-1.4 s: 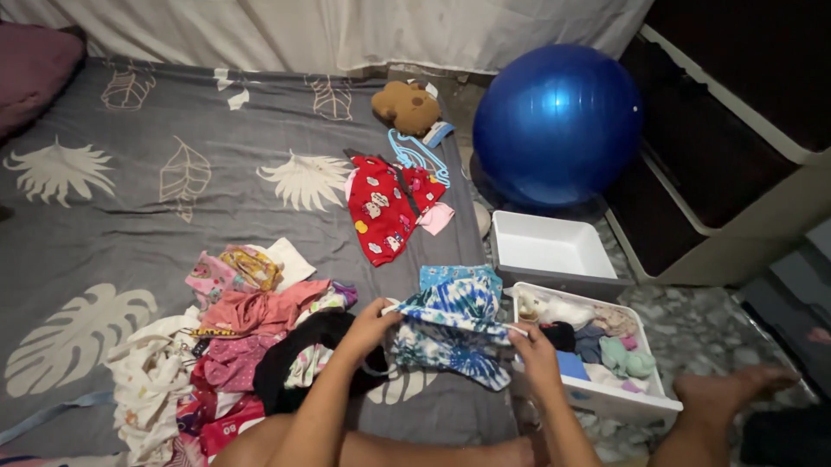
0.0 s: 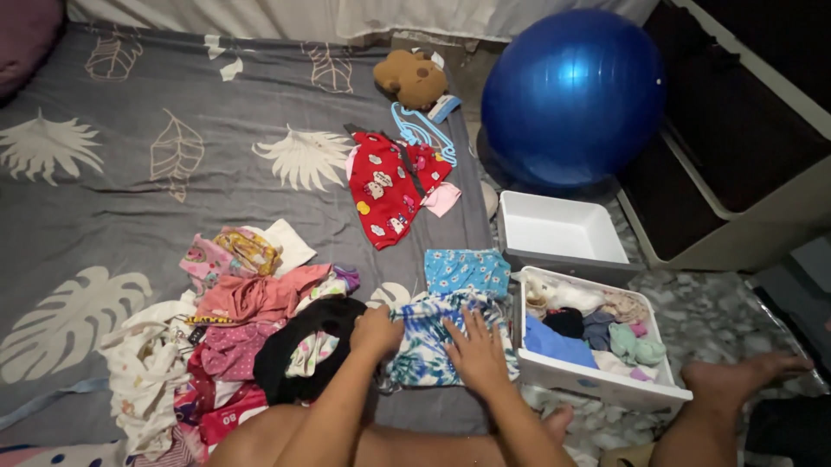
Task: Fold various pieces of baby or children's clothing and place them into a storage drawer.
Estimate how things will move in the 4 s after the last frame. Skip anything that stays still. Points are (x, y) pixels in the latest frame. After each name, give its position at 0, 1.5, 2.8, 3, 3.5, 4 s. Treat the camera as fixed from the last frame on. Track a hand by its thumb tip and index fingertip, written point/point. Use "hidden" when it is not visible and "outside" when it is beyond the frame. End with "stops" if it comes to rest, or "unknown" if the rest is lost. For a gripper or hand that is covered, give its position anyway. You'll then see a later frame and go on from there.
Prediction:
blue and white tie-dye shorts: (441, 342) (480, 301) (469, 280) stops
black garment: (308, 350) (308, 350) (343, 348) (345, 346) (449, 364) (498, 360)
left hand: (400, 324)/(386, 315) (468, 297)/(455, 285) (303, 320)/(288, 311) (321, 308)/(316, 297) (440, 315)/(447, 304) (458, 295)/(458, 304)
right hand: (448, 346)/(448, 318) (495, 304)/(503, 275) (388, 364)/(387, 330) (392, 347)/(399, 316) (487, 314)/(485, 301) (529, 335)/(535, 331)

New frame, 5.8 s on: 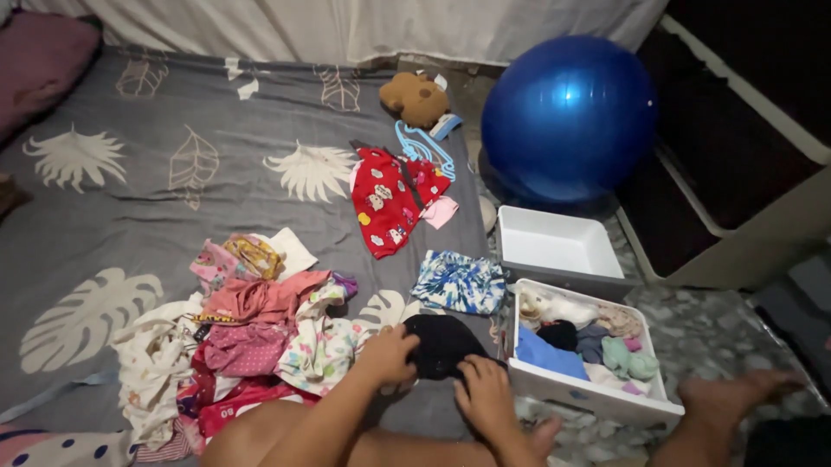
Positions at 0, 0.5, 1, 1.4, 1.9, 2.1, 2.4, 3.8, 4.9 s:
black garment: (441, 345) (438, 335) (442, 351) (437, 356) (442, 346) (428, 348) (434, 352) (444, 343) (567, 344)
left hand: (407, 364)/(410, 342) (406, 349)/(406, 336) (395, 324)/(397, 325) (382, 327)/(382, 318) (431, 368)/(438, 341) (412, 339)/(412, 337) (414, 361)/(408, 352) (430, 339)/(433, 328) (520, 367)/(519, 358)
right hand: (461, 380)/(465, 364) (471, 348)/(473, 342) (489, 340)/(487, 342) (483, 380)/(486, 366) (467, 334)/(469, 328) (444, 333)/(439, 326) (442, 343)/(446, 335) (446, 342)/(455, 336) (580, 372)/(574, 356)

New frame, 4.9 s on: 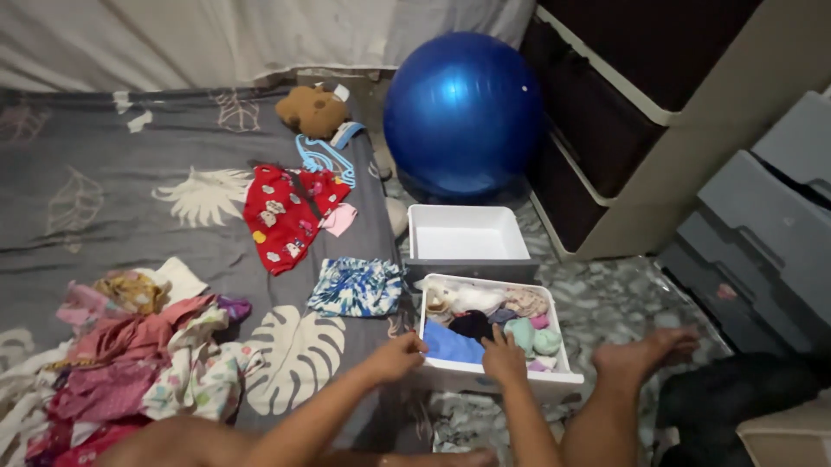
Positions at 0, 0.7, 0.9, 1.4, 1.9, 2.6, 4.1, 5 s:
blue and white tie-dye shorts: (356, 287) (356, 287) (356, 287) (356, 287) (356, 287) (356, 287) (347, 272) (290, 230)
red cartoon-print garment: (288, 214) (288, 214) (288, 214) (288, 214) (288, 214) (291, 200) (279, 340) (276, 351)
left hand: (421, 358)/(421, 350) (334, 362)/(338, 344) (324, 360)/(329, 345) (323, 365)/(328, 356) (337, 350)/(337, 341) (310, 263)/(297, 256) (261, 364)/(259, 344) (203, 319)/(208, 309)
right hand: (489, 354)/(484, 339) (432, 332)/(438, 317) (378, 344)/(389, 308) (385, 380)/(393, 350) (372, 337)/(362, 301) (354, 350)/(360, 311) (380, 271)/(387, 266) (385, 319)/(379, 317)

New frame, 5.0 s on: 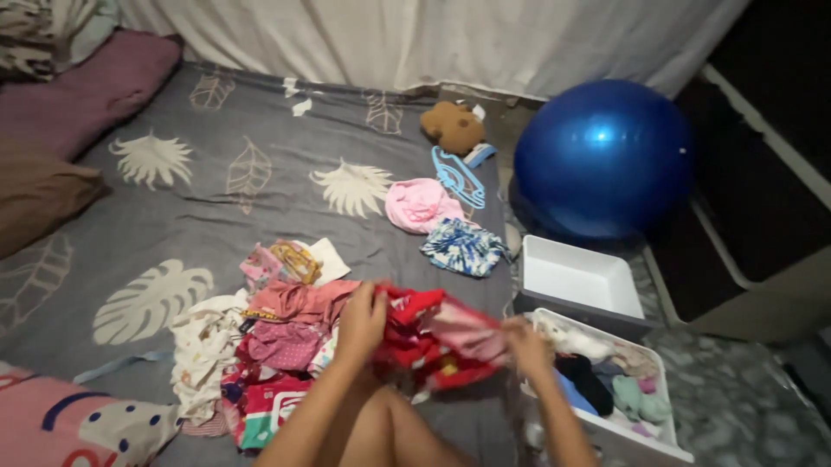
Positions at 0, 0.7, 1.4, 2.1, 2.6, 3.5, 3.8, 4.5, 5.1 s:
red cartoon-print garment: (435, 339) (542, 316) (479, 352) (477, 331) (483, 341) (512, 337) (479, 351) (470, 357) (459, 341)
left hand: (382, 294)/(384, 286) (439, 224)/(449, 218) (426, 328)/(411, 316) (393, 355)/(387, 352) (472, 424)/(470, 382) (398, 242)/(396, 233) (409, 265)/(407, 260) (420, 379)/(422, 365) (408, 315)/(402, 315)
right hand: (509, 333)/(503, 329) (650, 311)/(643, 303) (542, 384)/(549, 376) (537, 389)/(555, 374) (560, 386)/(570, 374) (668, 318)/(673, 313) (595, 334)/(599, 327) (534, 413)/(531, 398) (526, 360)/(534, 340)

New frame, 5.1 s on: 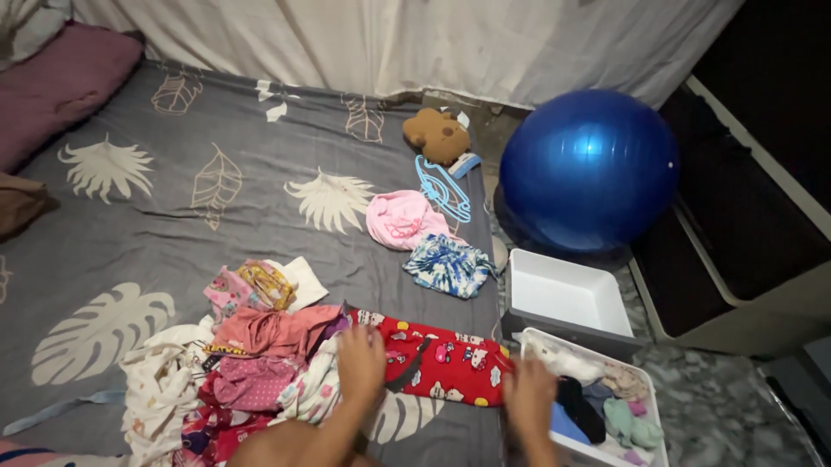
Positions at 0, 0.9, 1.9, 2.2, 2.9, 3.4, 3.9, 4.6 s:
red cartoon-print garment: (435, 363) (404, 349) (426, 357) (455, 353) (454, 347) (345, 238) (343, 247) (343, 247)
white garment with colorful flower print: (316, 385) (316, 385) (316, 385) (316, 385) (316, 385) (316, 385) (320, 402) (428, 415)
left hand: (380, 337)/(374, 336) (321, 309)/(315, 298) (381, 354)/(369, 340) (449, 360)/(439, 342) (446, 346)/(440, 328) (345, 267)/(349, 239) (340, 346)/(334, 334) (405, 460)/(411, 448)
right hand: (505, 379)/(512, 358) (490, 383)/(501, 375) (478, 376)/(472, 371) (496, 367)/(472, 367) (467, 361)/(475, 354) (421, 397)/(435, 366) (424, 385)/(433, 359) (511, 381)/(509, 373)

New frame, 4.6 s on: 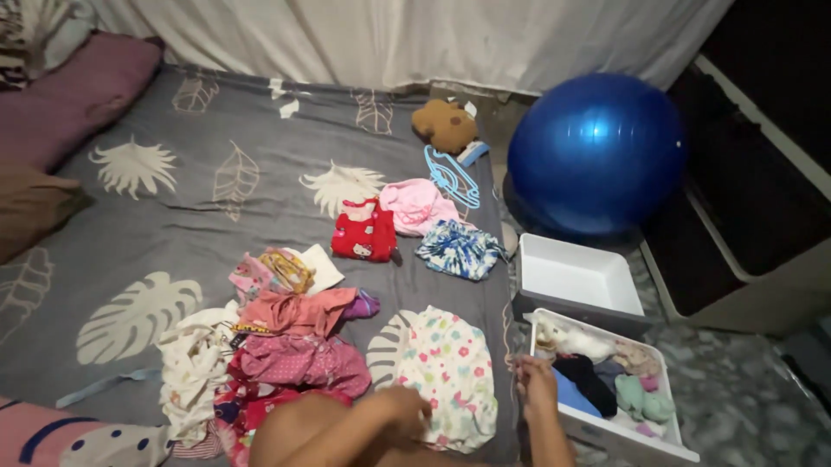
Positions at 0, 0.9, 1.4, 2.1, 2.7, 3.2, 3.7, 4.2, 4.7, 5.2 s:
white garment with colorful flower print: (445, 376) (465, 370) (482, 314) (441, 341) (433, 332) (432, 336) (441, 343) (441, 353) (435, 337) (463, 343)
left hand: (425, 429)/(430, 420) (468, 327)/(475, 319) (411, 321)/(416, 304) (391, 374)/(382, 366) (392, 369)/(384, 351) (393, 372)/(400, 361) (397, 372)/(394, 365) (392, 379)/(387, 354) (409, 360)/(402, 336) (449, 331)/(422, 328)
right hand: (524, 364)/(521, 356) (498, 347)/(491, 340) (467, 377)/(470, 355) (513, 350)/(517, 351) (501, 328)/(505, 317) (480, 340)/(485, 337) (499, 384)/(508, 372) (508, 392)/(510, 393) (494, 340)/(487, 335) (506, 366)/(497, 369)

